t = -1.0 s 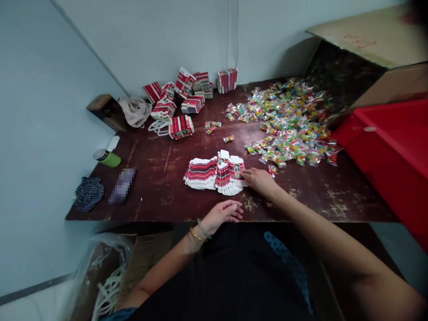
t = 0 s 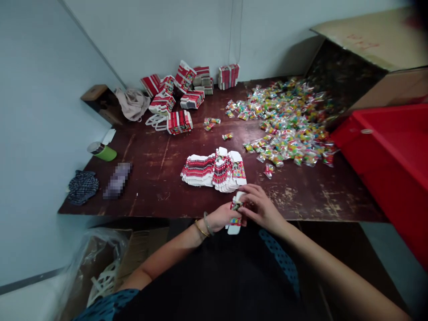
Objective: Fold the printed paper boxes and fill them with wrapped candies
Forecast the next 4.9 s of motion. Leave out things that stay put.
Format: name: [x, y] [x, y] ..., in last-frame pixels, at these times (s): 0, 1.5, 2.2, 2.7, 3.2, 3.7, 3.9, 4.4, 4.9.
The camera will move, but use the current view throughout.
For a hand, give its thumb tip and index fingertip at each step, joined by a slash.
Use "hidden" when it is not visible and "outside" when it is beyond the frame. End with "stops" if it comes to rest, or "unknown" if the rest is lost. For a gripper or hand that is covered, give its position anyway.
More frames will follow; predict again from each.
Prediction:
colorful printed paper box: [236, 214] [242, 244] [232, 224] [230, 205] [238, 210] [239, 215] [238, 215] [240, 208] [239, 214]
clear-wrapped colorful candy: [269, 170] [269, 170] [264, 180] [254, 193] [248, 198] hidden hidden hidden hidden
left hand: [248, 218]/[246, 216] [243, 231]/[248, 220] [229, 234]/[231, 226] [235, 209]/[235, 206] [245, 221]/[245, 206] [245, 216]/[247, 213] [236, 201]/[246, 215] [244, 211]/[250, 208] [247, 220]/[248, 217]
right hand: [241, 208]/[239, 204] [244, 227]/[239, 229] [259, 197]/[257, 183] [249, 222]/[248, 204] [249, 196]/[248, 189] [246, 211]/[239, 207] [251, 208]/[245, 195] [250, 205]/[240, 201] [247, 212]/[242, 206]

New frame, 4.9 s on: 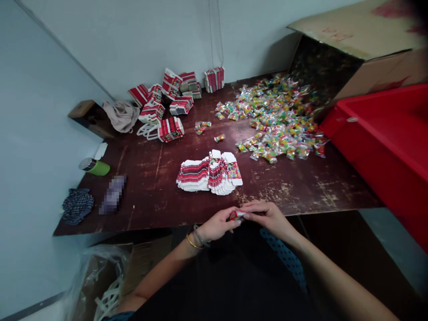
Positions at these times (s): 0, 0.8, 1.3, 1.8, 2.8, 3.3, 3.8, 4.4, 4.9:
colorful printed paper box: [233, 169] [233, 169] [231, 200] [236, 211] [238, 215] [247, 240] [237, 252] [238, 250] [229, 243]
left hand: [245, 221]/[246, 217] [240, 212]/[245, 213] [235, 210]/[237, 200] [240, 224]/[250, 221] [246, 211]/[244, 212] [250, 245]/[246, 227] [241, 236]/[243, 221] [241, 247]/[244, 222] [222, 247]/[235, 237]
right hand: [244, 213]/[239, 208] [245, 196]/[240, 179] [243, 220]/[235, 211] [245, 205]/[237, 193] [244, 214]/[238, 206] [255, 226]/[252, 230] [239, 239]/[230, 239] [238, 237]/[230, 237] [264, 170]/[263, 160]

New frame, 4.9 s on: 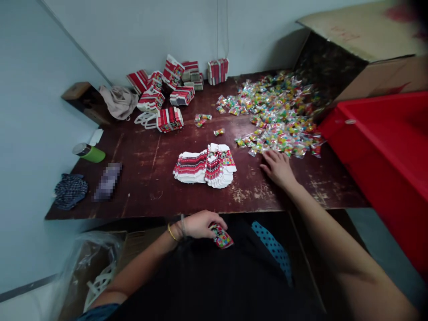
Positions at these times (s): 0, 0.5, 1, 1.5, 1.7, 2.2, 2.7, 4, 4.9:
colorful printed paper box: [221, 236] [232, 205] [232, 212] [231, 215] [231, 211] [234, 211] [232, 213] hidden hidden
colorful printed paper box: [227, 158] [227, 158] [227, 158] [227, 158] [227, 158] [227, 158] [227, 158] [228, 202] [240, 238]
clear-wrapped colorful candy: hidden [250, 214] [237, 199] hidden hidden hidden hidden hidden hidden
left hand: [214, 240]/[227, 231] [239, 212]/[235, 203] [240, 223]/[240, 205] [242, 225]/[241, 213] [236, 209]/[239, 208] [235, 212]/[238, 211] [238, 213]/[241, 208] [236, 208]/[238, 206] [238, 233]/[242, 228]
right hand: [260, 168]/[260, 158] [257, 213]/[252, 208] [242, 202]/[238, 201] [236, 207]/[232, 208] [240, 204]/[235, 202] [236, 211]/[232, 206] [238, 203]/[233, 201] [233, 200]/[227, 191] [245, 225]/[244, 226]

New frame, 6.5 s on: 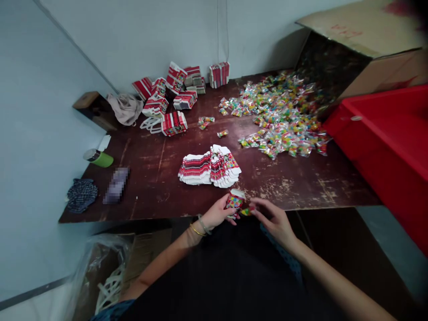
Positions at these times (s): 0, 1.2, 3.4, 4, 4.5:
colorful printed paper box: [230, 161] [230, 161] [228, 204] [244, 225] [246, 234]
left hand: [241, 211]/[240, 199] [238, 202]/[244, 208] unknown
right hand: [255, 210]/[251, 201] [240, 206]/[235, 202] [240, 204]/[235, 196] [254, 218]/[255, 222] [256, 219]/[254, 224]

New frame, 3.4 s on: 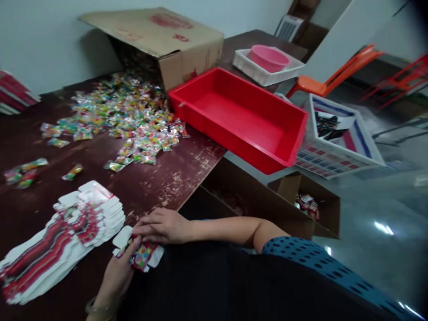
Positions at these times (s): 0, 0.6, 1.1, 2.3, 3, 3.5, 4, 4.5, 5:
colorful printed paper box: [139, 251] [158, 264] [151, 282] [141, 301] [125, 266] [118, 258] [134, 251] [116, 276] [115, 268]
clear-wrapped colorful candy: hidden hidden hidden hidden hidden [149, 226] [138, 232] hidden hidden
clear-wrapped pink candy: hidden hidden hidden hidden hidden [160, 202] [154, 209] [146, 217] [136, 228]
right hand: [142, 246]/[135, 240] [153, 253]/[159, 253] [161, 248]/[166, 249] [164, 280]/[147, 285] [148, 178]/[140, 166] [174, 226]/[158, 222] [141, 230]/[142, 229] [134, 247]/[126, 243] [131, 256]/[121, 258]

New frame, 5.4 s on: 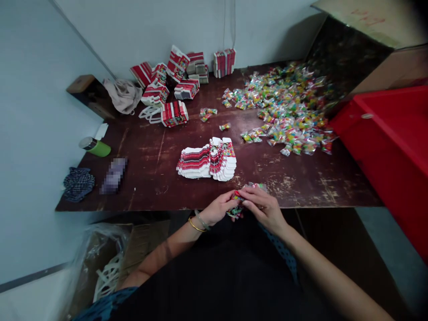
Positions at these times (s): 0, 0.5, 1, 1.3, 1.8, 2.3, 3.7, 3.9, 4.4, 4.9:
colorful printed paper box: [228, 149] [228, 149] [225, 153] [224, 196] [232, 217] [242, 233] [216, 214] [236, 211] [239, 205] [248, 208]
clear-wrapped pink candy: [261, 187] [261, 187] [261, 187] [261, 187] [261, 187] [261, 187] [262, 203] [248, 216] hidden hidden
left hand: [244, 202]/[248, 198] [234, 198]/[238, 198] [219, 183]/[229, 184] [236, 202]/[238, 197] [246, 214]/[238, 212] [241, 225]/[242, 220] [220, 222]/[222, 214] [241, 221]/[242, 206] [243, 207]/[245, 204] [247, 211]/[253, 209]
right hand: [242, 199]/[236, 192] [262, 190]/[255, 185] [233, 165]/[229, 160] [232, 199]/[225, 190] [238, 208]/[235, 208] [252, 221]/[250, 222] [269, 209]/[262, 200] [255, 216]/[254, 211] [250, 204]/[241, 199] [246, 210]/[241, 203]

